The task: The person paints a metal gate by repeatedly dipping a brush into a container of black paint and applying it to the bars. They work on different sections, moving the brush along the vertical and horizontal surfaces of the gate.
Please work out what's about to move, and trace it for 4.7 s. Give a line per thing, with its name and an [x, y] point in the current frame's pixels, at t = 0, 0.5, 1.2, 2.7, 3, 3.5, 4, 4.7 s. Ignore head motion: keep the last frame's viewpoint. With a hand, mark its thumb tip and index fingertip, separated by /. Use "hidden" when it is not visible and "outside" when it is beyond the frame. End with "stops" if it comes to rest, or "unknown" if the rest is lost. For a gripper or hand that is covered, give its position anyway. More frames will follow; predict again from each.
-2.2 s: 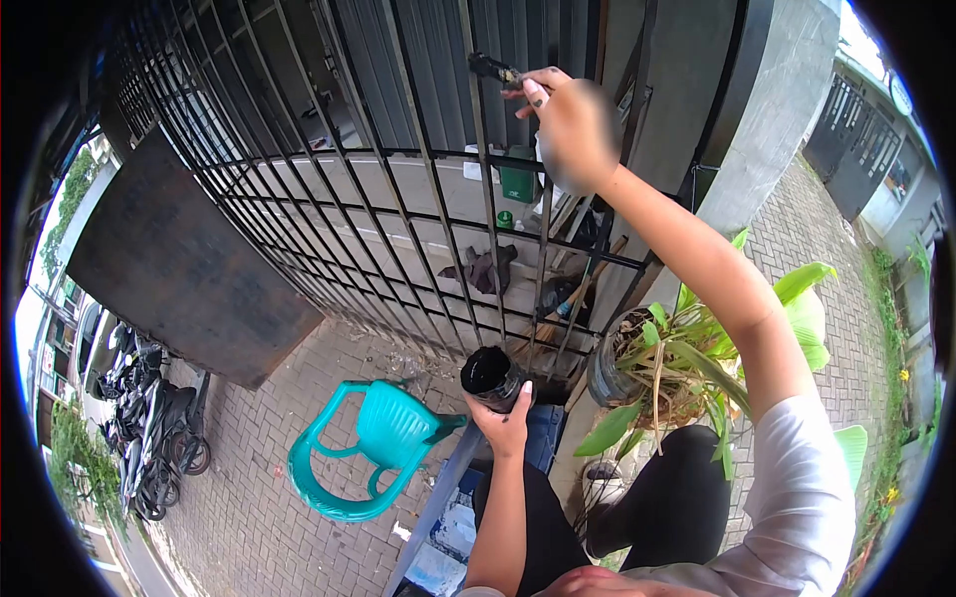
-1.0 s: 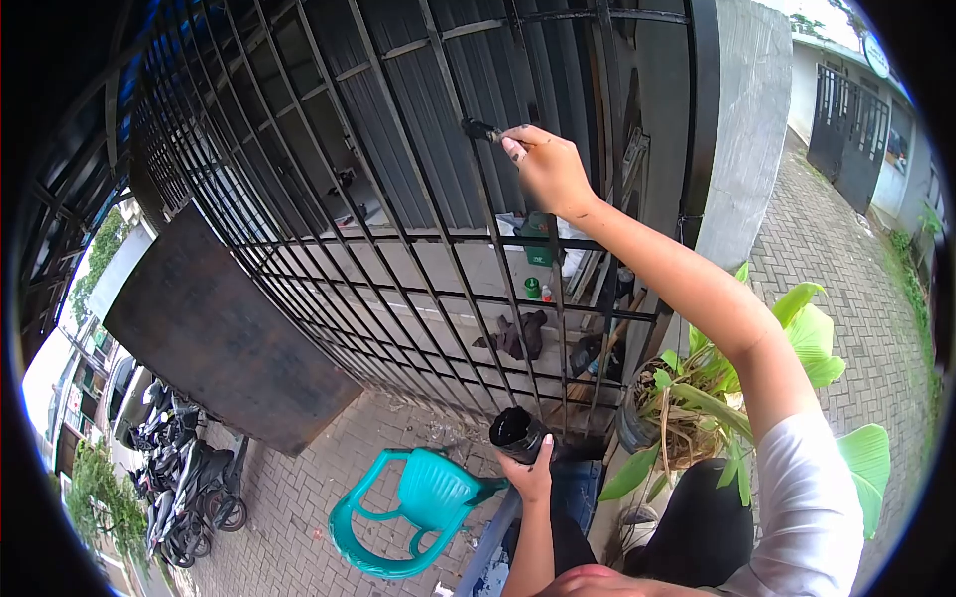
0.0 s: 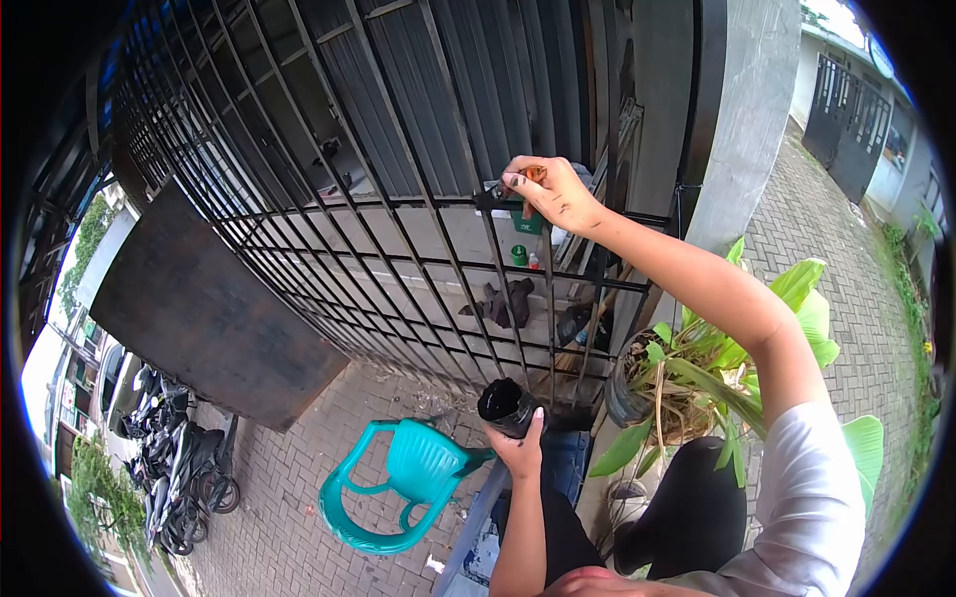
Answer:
small paintbrush with orange handle: [505, 187] [518, 401] [533, 375] [515, 196] [489, 129] [482, 177] [447, 91] [456, 31]
right hand: [501, 180]/[503, 190] [524, 411]/[523, 403] [526, 379]/[524, 379] [514, 188]/[514, 191] [496, 130]/[494, 131] [482, 181]/[484, 175] [454, 94]/[451, 88] [455, 30]/[450, 25]

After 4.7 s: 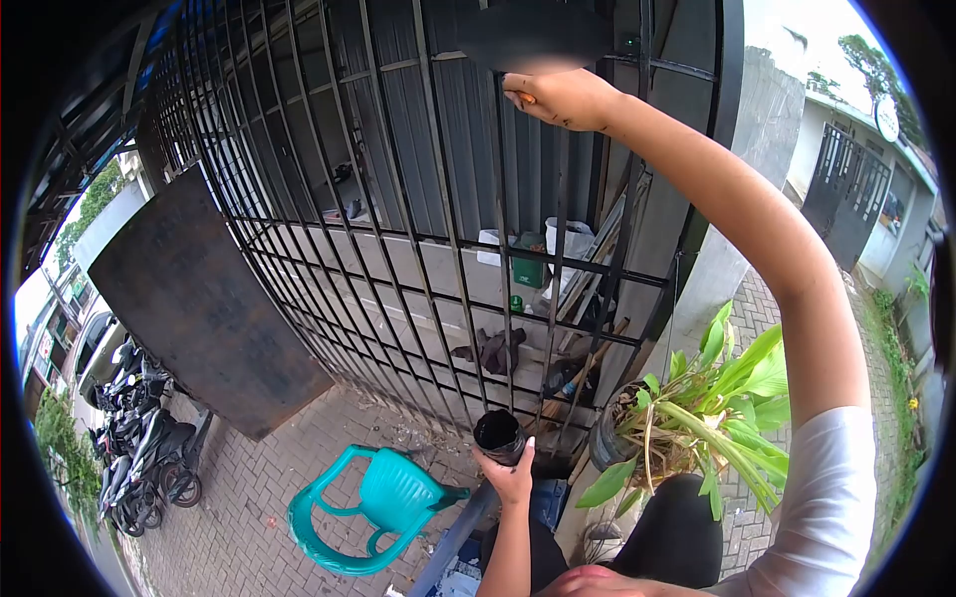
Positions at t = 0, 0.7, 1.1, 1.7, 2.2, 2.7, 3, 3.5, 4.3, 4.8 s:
small paintbrush with orange handle: [517, 91] [516, 14] [523, 16] [532, 19] outside outside [487, 12] [494, 39] [501, 166] [510, 239]
right hand: [516, 91]/[512, 85] [507, 26]/[519, 29] [514, 24]/[527, 30] [523, 23]/[528, 25] outside outside [492, 24]/[494, 23] [500, 42]/[500, 40] [510, 190]/[511, 184] [521, 264]/[520, 255]

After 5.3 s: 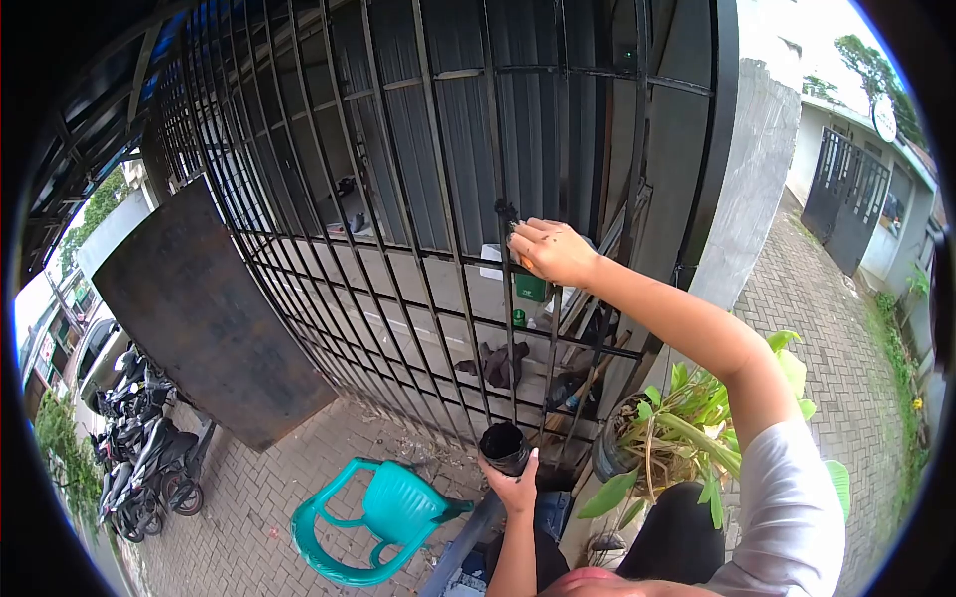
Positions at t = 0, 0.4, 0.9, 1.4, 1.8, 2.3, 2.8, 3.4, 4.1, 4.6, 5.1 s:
small paintbrush with orange handle: [515, 231] [516, 264] [491, 298] [446, 255] [457, 263] [458, 260] [460, 257] [492, 255] [517, 304] [519, 334] [516, 313]
right hand: [521, 267]/[520, 256] [524, 296]/[521, 284] [503, 325]/[499, 316] [456, 268]/[464, 266] [463, 275]/[471, 271] [458, 272]/[465, 267] [461, 272]/[469, 269] [489, 272]/[493, 267] [526, 334]/[525, 326] [526, 355]/[524, 346] [522, 342]/[519, 333]

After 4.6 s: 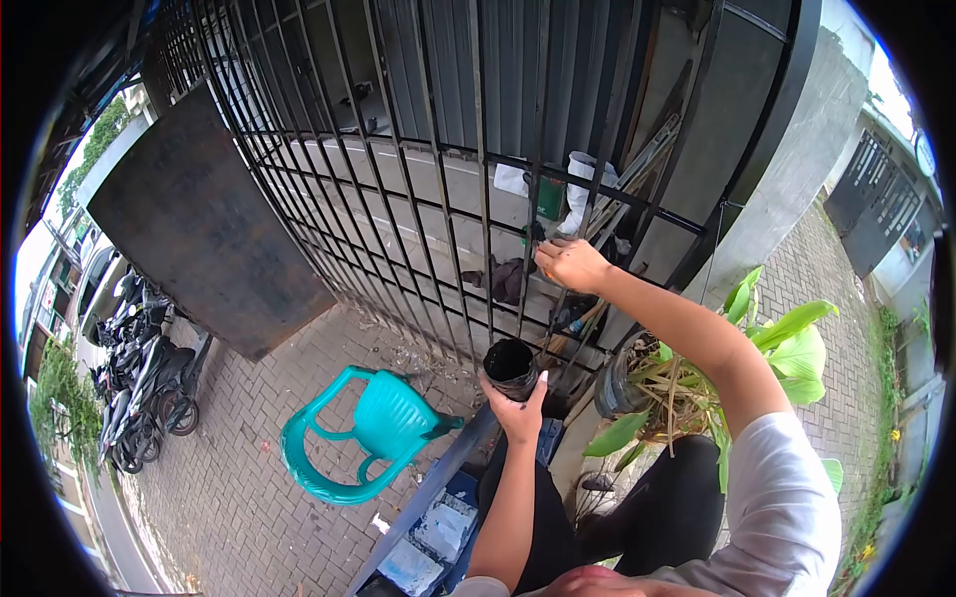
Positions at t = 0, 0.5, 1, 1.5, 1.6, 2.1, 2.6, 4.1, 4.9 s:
small paintbrush with orange handle: [541, 243] [541, 220] [544, 225] [538, 249] [540, 235] [539, 243] [539, 248] [591, 222] [586, 266]
right hand: [546, 268]/[545, 257] [543, 252]/[541, 242] [548, 259]/[544, 247] [546, 277]/[542, 265] [543, 272]/[539, 260] [540, 280]/[537, 266] [539, 280]/[536, 269] [584, 259]/[584, 246] [589, 276]/[593, 267]

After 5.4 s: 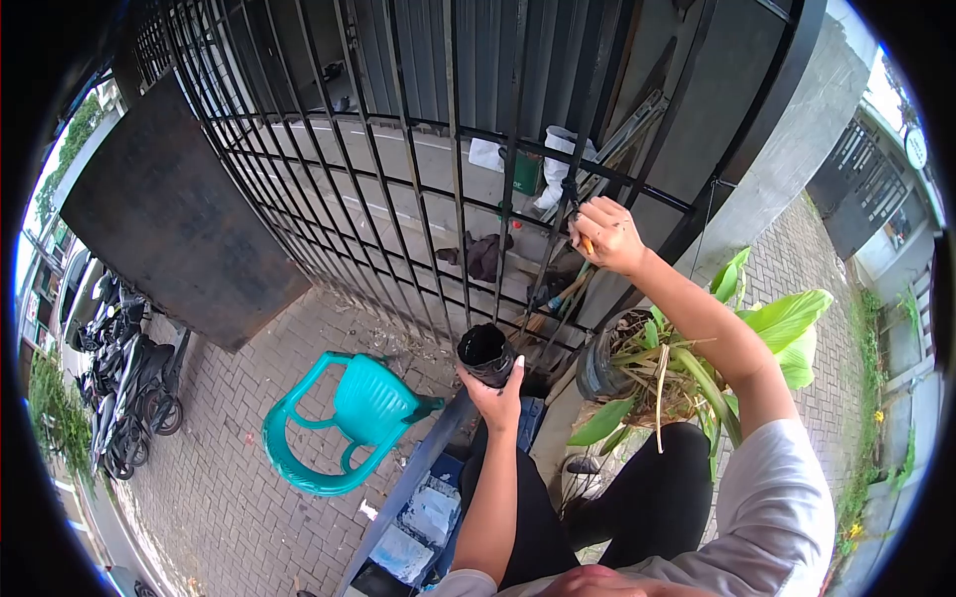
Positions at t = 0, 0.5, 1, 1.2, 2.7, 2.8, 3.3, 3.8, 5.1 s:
small paintbrush with orange handle: [580, 227] [615, 181] [594, 198] [595, 200] [580, 208] [611, 159] [631, 147] [649, 100] [664, 72]
left hand: [518, 361]/[476, 350] [519, 359]/[474, 348] [512, 361]/[466, 347] [513, 361]/[468, 346] [512, 362]/[470, 347] [511, 361]/[469, 347] [506, 361]/[465, 347] [507, 361]/[466, 347] [499, 360]/[458, 348]
right hand: [573, 241]/[582, 237] [612, 189]/[612, 187] [599, 204]/[598, 199] [597, 205]/[597, 203] [583, 213]/[584, 212] [623, 171]/[616, 171] [637, 142]/[627, 142] [662, 102]/[647, 104] [677, 77]/[658, 75]

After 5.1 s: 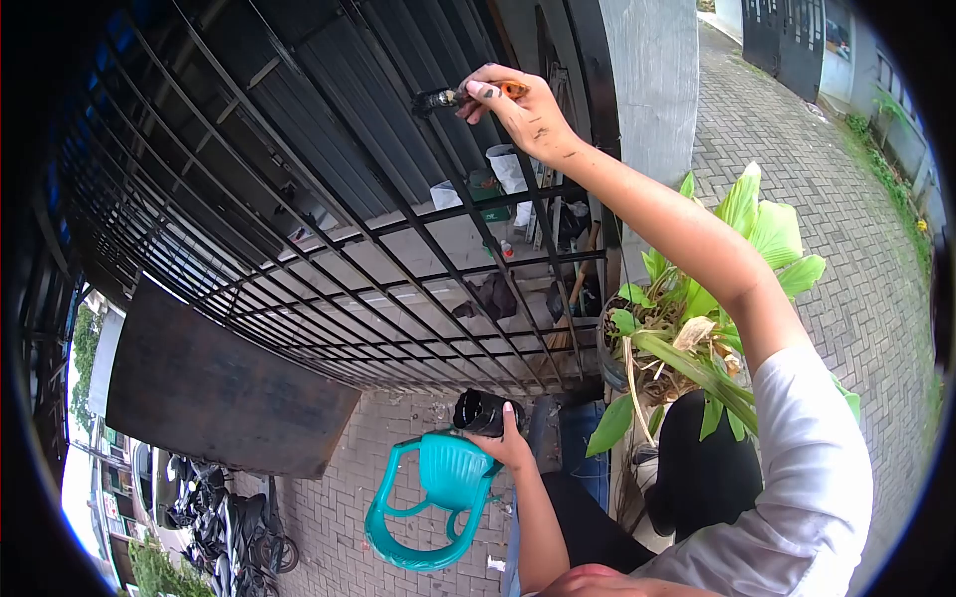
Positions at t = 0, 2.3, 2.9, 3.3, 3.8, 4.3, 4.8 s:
small paintbrush with orange handle: [462, 96] hidden hidden hidden [328, 42] [479, 232] [513, 281]

